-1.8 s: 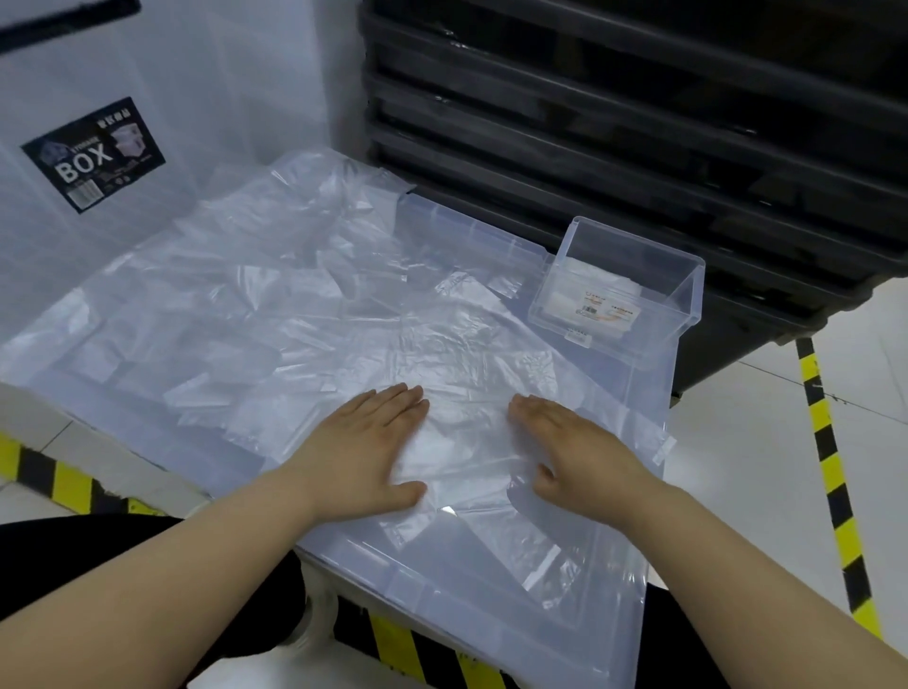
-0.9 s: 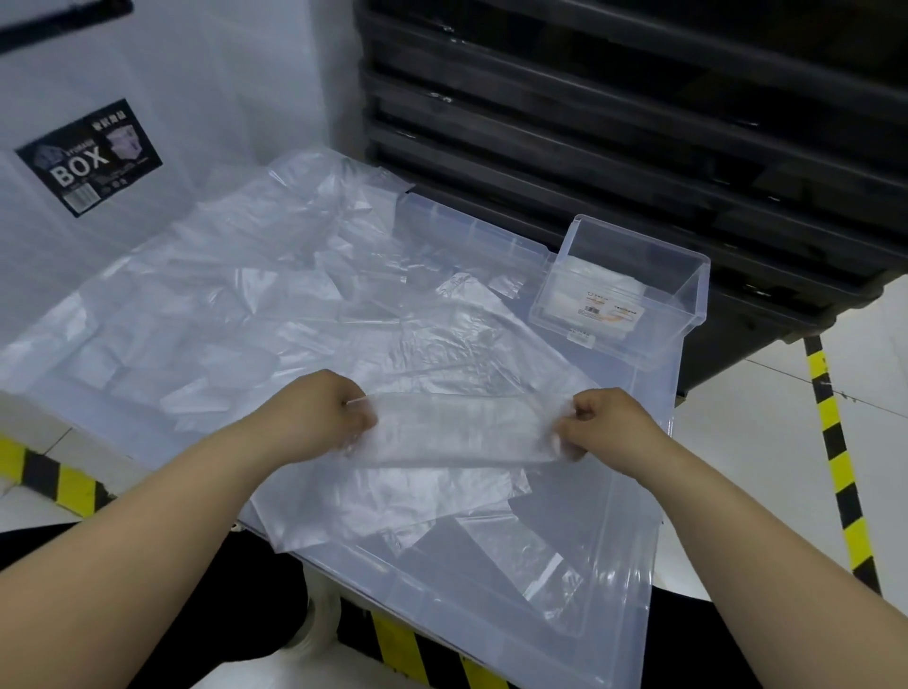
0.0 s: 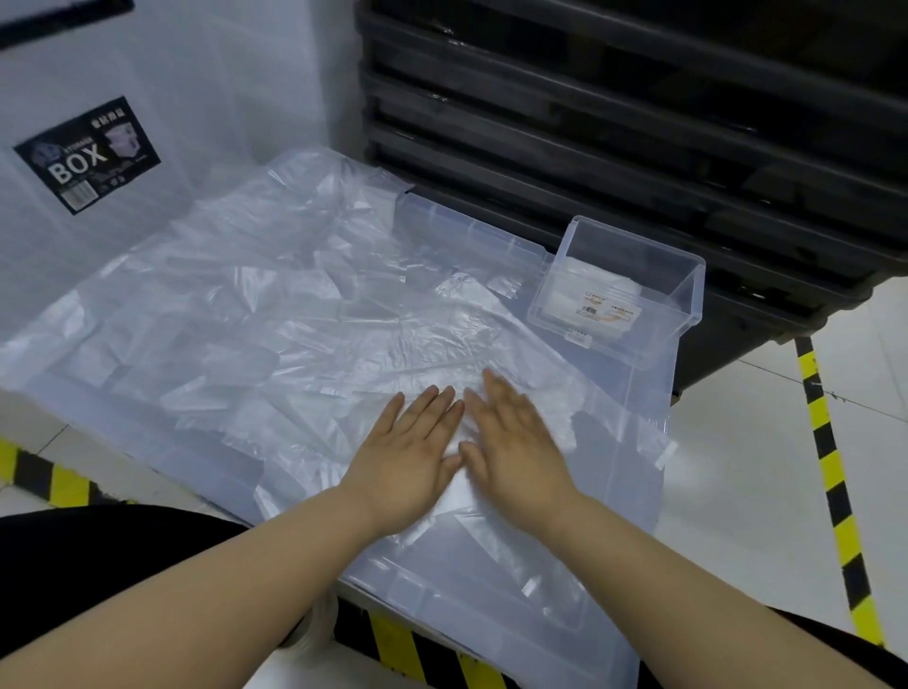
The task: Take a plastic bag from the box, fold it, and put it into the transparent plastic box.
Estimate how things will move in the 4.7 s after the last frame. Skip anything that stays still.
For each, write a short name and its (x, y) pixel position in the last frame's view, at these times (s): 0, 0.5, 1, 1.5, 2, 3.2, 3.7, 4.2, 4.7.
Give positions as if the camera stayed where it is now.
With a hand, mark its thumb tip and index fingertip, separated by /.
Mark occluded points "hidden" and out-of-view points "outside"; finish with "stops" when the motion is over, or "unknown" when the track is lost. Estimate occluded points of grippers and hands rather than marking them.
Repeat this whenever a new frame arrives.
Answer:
translucent plastic bag: (461, 430) (447, 423) (438, 415) (453, 416) (459, 423) (440, 419) (445, 419) (440, 410) (455, 400)
right hand: (460, 435)/(474, 404) (505, 438)/(499, 368) (504, 438)/(495, 369) (505, 439)/(495, 367) (500, 439)/(492, 370) (455, 466)/(445, 463) (460, 459)/(447, 459) (449, 438)/(452, 461) (463, 417)/(464, 421)

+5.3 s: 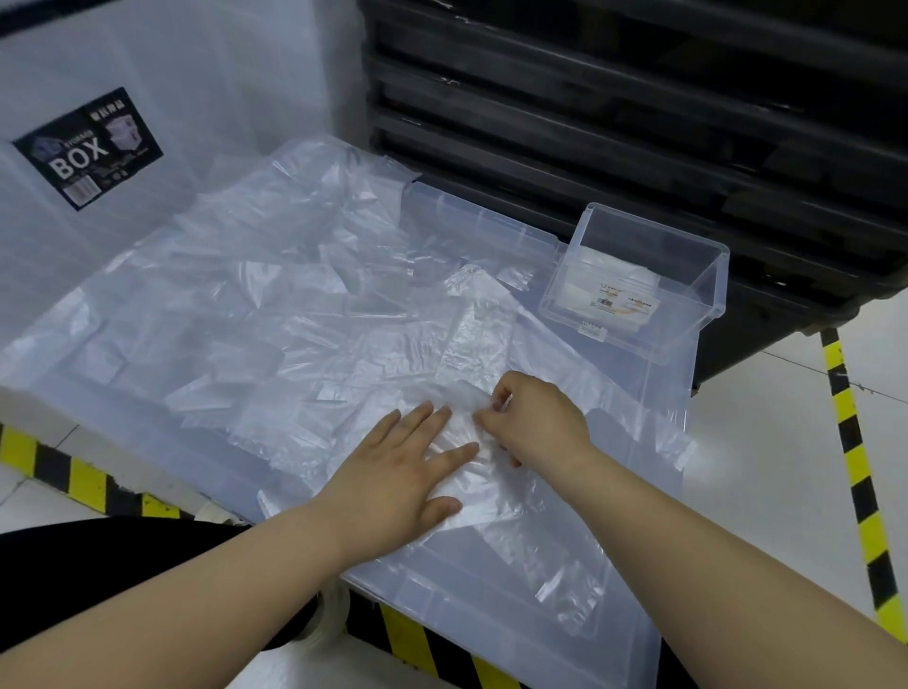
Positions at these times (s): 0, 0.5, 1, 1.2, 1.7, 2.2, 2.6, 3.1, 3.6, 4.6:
translucent plastic bag: (468, 401) (466, 401) (461, 399) (460, 401) (462, 397) (463, 421) (465, 412) (461, 414) (453, 414) (463, 398)
left hand: (463, 482)/(449, 461) (461, 499)/(460, 442) (440, 536)/(439, 468) (436, 510)/(441, 486) (428, 445)/(425, 458) (446, 458)/(439, 453) (438, 414)/(432, 440) (443, 415)/(445, 385) (461, 421)/(437, 387) (454, 398)/(442, 380)
right hand: (476, 406)/(491, 410) (504, 361)/(503, 366) (481, 400)/(462, 342) (479, 393)/(473, 374) (469, 453)/(465, 466) (487, 453)/(475, 458) (480, 422)/(496, 434) (483, 408)/(484, 428) (465, 415)/(459, 395) (487, 415)/(477, 348)

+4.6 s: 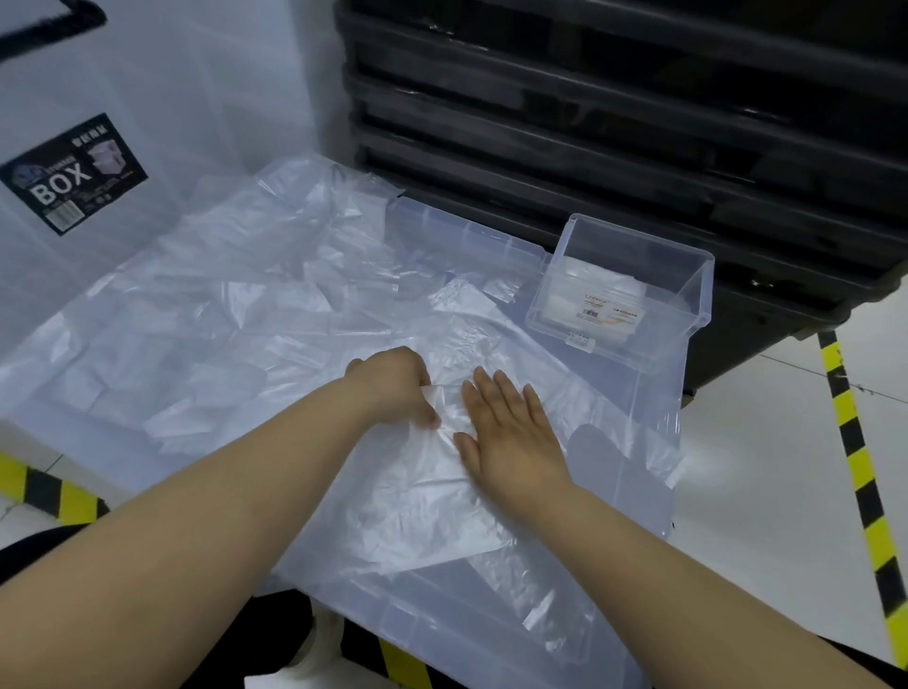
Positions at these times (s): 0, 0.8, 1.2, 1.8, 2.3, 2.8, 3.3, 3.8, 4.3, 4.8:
translucent plastic bag: (448, 415) (451, 349) (488, 332) (641, 253) (598, 275) (602, 280) (593, 300) (591, 283) stops
translucent plastic bag: hidden (443, 479) (443, 479) (443, 479) (443, 479) (443, 479) (443, 479) (443, 479) (418, 443) (427, 458)
left hand: (439, 414)/(428, 396) (433, 338)/(420, 347) (458, 334)/(451, 311) (547, 305)/(549, 253) (550, 314)/(559, 258) (551, 318)/(561, 259) (548, 317)/(561, 256) (525, 348)/(532, 283) (393, 496)/(389, 390) (409, 481)/(395, 391)
right hand: (469, 433)/(463, 363) (468, 373)/(479, 348) (521, 348)/(525, 354) (676, 263)/(677, 259) (631, 271)/(630, 277) (627, 247)/(627, 248) (563, 281)/(554, 279) (598, 298)/(602, 264) (440, 442)/(456, 374) (484, 427)/(475, 397)

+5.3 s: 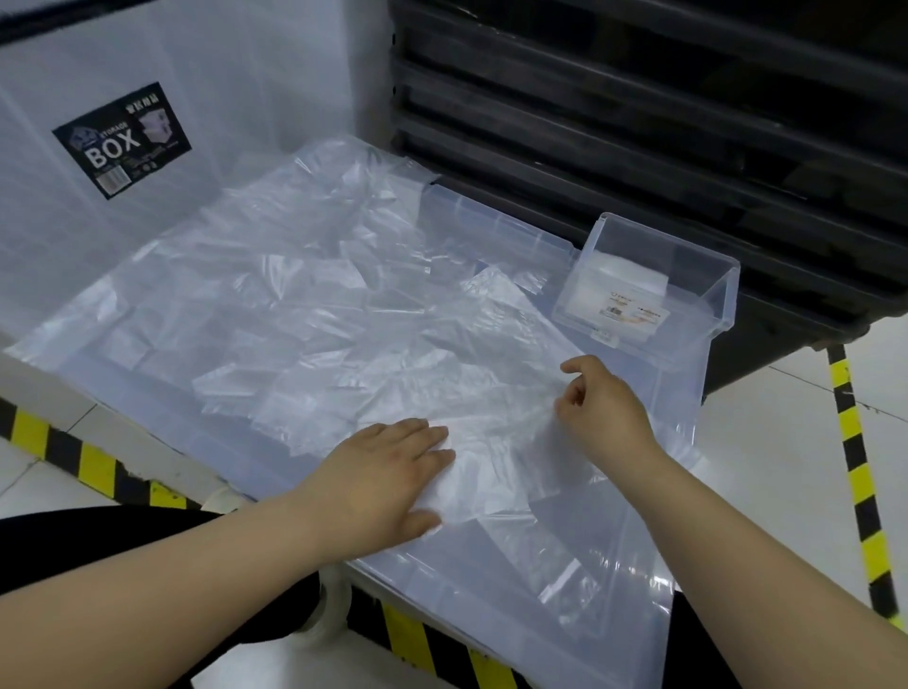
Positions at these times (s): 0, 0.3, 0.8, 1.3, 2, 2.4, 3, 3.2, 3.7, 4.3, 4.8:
translucent plastic bag: (461, 433) (460, 436) (468, 439) (476, 455) (462, 441) (487, 444) (491, 451) (495, 453) (504, 432) (498, 411) (487, 412)
left hand: (439, 525)/(433, 490) (423, 476)/(406, 496) (459, 495)/(464, 415) (463, 479)/(450, 486) (401, 370)/(393, 360) (476, 466)/(447, 455) (463, 479)/(455, 426) (433, 477)/(446, 431) (437, 406)/(430, 420) (464, 394)/(448, 380) (490, 427)/(466, 382)
right hand: (559, 389)/(555, 357) (478, 510)/(483, 459) (496, 446)/(494, 451) (515, 480)/(526, 496) (546, 441)/(552, 458) (550, 422)/(551, 417) (548, 477)/(527, 419) (568, 451)/(528, 384) (588, 422)/(566, 425) (581, 400)/(582, 372) (493, 423)/(504, 402)

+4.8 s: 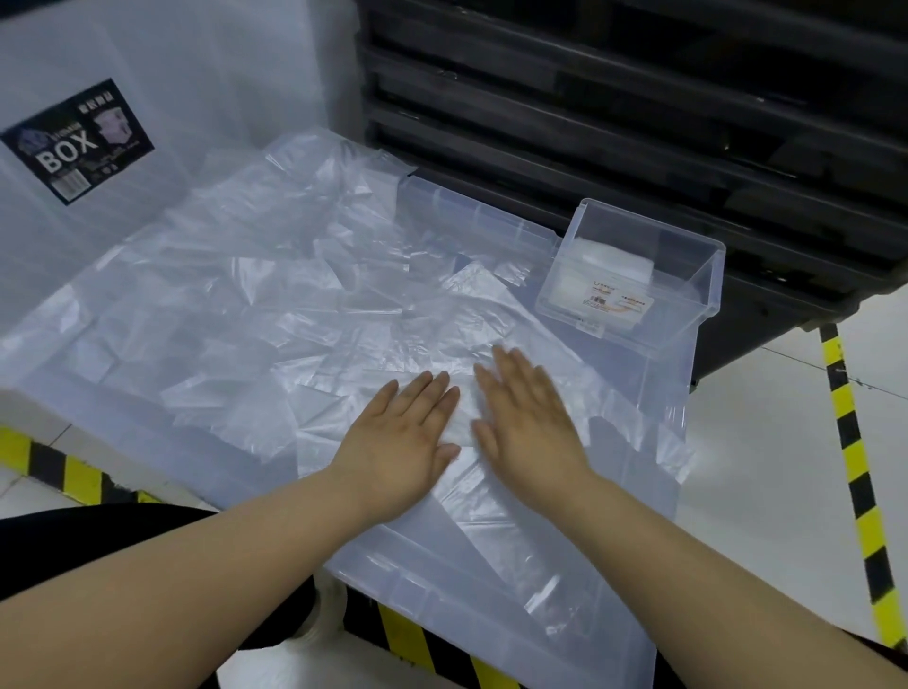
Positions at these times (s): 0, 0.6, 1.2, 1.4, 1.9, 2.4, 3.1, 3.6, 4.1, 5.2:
translucent plastic bag: (468, 412) (471, 406) (480, 404) (476, 403) (452, 423) (460, 444) (458, 434) (461, 413) (455, 392) (449, 396)
left hand: (471, 428)/(449, 381) (445, 390)/(441, 349) (455, 414)/(428, 390) (450, 407)/(427, 393) (452, 366)/(463, 385) (430, 407)/(433, 376) (432, 484)/(448, 478) (465, 444)/(457, 445) (457, 482)/(455, 433) (431, 455)/(431, 419)
right hand: (476, 422)/(488, 399) (513, 419)/(517, 355) (506, 411)/(515, 356) (516, 404)/(525, 342) (494, 419)/(486, 355) (493, 446)/(468, 450) (473, 471)/(461, 442) (474, 428)/(481, 460) (462, 386)/(484, 410) (470, 439)/(456, 446)

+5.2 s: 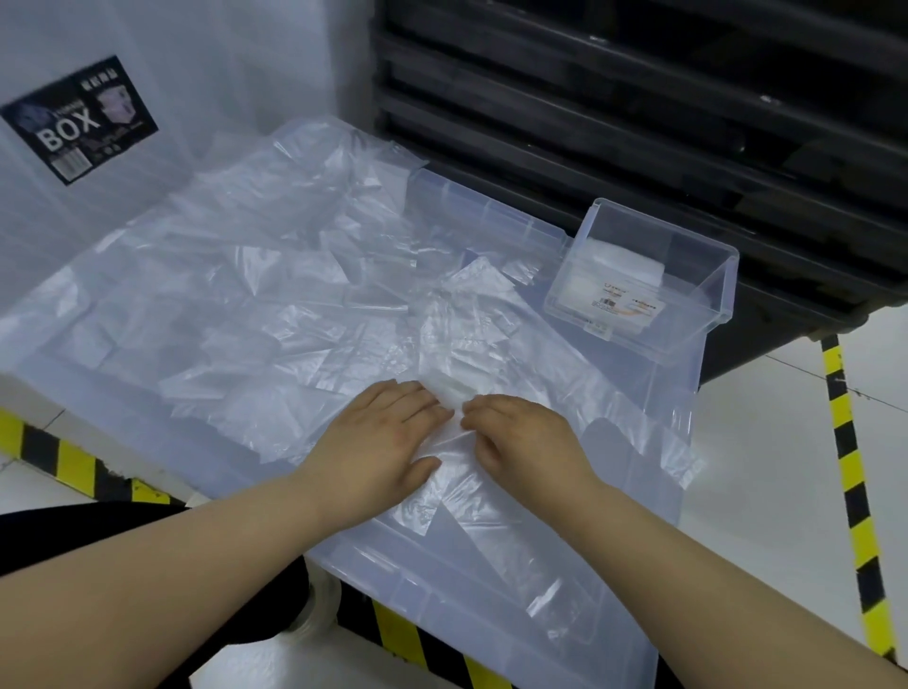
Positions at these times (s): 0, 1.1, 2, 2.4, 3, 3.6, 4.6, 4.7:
translucent plastic bag: (455, 395) (445, 386) (429, 413) (417, 420) (438, 401) (472, 359) (654, 244) (643, 249)
left hand: (436, 455)/(435, 418) (430, 401)/(421, 368) (425, 436)/(415, 358) unknown
right hand: (476, 439)/(460, 446) (461, 389)/(466, 407) (445, 405)/(445, 391) (421, 426)/(417, 365) (444, 423)/(462, 363) (466, 379)/(497, 326) (688, 247)/(689, 231) (675, 255)/(677, 248)

